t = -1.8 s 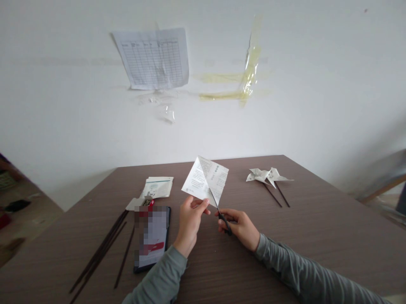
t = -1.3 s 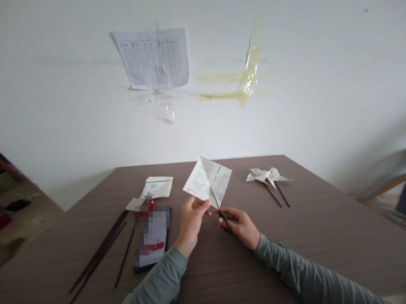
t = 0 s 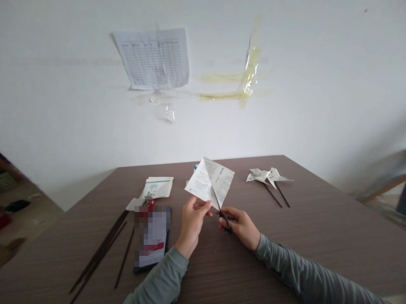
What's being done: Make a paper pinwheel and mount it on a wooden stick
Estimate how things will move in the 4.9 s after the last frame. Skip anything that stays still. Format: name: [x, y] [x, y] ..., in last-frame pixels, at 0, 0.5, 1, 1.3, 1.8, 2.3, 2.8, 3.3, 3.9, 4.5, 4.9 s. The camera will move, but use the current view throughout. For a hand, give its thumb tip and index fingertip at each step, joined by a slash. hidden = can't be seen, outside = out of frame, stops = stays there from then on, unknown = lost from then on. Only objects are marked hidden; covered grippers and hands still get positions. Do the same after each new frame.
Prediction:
square of printed paper: [210, 182] [210, 181] [210, 181] [209, 183] [206, 186] [213, 193] [217, 196] [222, 186] [218, 195] [215, 189] [215, 189]
black-handled scissors: [222, 214] [223, 214] [222, 213] [222, 213] [229, 212] [237, 196] [237, 198] [241, 196] [236, 199] stops
left hand: [216, 200]/[207, 203] [217, 200]/[207, 203] [212, 197]/[206, 203] [208, 194]/[201, 199] [203, 194]/[197, 199] [206, 198]/[202, 202] [206, 198]/[203, 202] [215, 199]/[206, 203] [217, 200]/[213, 203] [221, 206]/[217, 206] [219, 205]/[216, 206]
right hand: [211, 222]/[213, 218] [211, 222]/[213, 218] [213, 222]/[212, 217] [217, 220]/[213, 217] [224, 217]/[220, 217] [232, 201]/[232, 193] [234, 203]/[233, 195] [231, 197]/[238, 191] [226, 201]/[233, 195] stops

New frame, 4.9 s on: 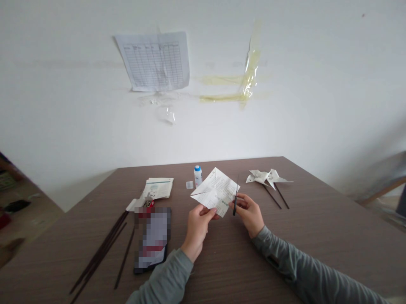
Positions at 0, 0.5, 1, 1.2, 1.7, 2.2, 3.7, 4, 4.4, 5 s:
square of printed paper: [216, 191] [209, 187] [199, 182] [196, 182] [195, 181] [194, 181] [196, 181] stops
black-handled scissors: [235, 201] [235, 202] [229, 213] [225, 217] [222, 222] stops
left hand: [219, 207]/[217, 208] [216, 203]/[209, 209] [208, 199]/[200, 206] [207, 198]/[200, 203] [205, 197]/[198, 199] stops
right hand: [225, 202]/[233, 197] [227, 203]/[229, 198] [221, 213]/[219, 211] [217, 221]/[215, 218] [215, 232]/[216, 229] stops

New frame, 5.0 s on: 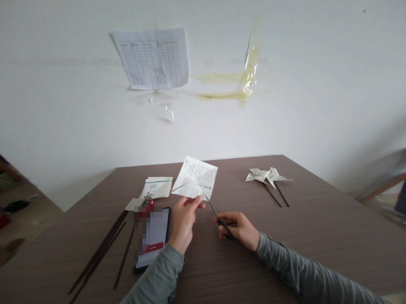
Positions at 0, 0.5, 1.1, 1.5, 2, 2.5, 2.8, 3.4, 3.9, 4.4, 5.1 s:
square of printed paper: [195, 179] [197, 179] [197, 179] [197, 179] [199, 180] [199, 180] [200, 180] stops
left hand: [205, 195]/[198, 197] [207, 197]/[200, 199] [206, 197]/[200, 199] [205, 196]/[200, 198] [208, 198]/[202, 199] [209, 198]/[202, 200] [210, 197]/[202, 200] [211, 198]/[203, 202] stops

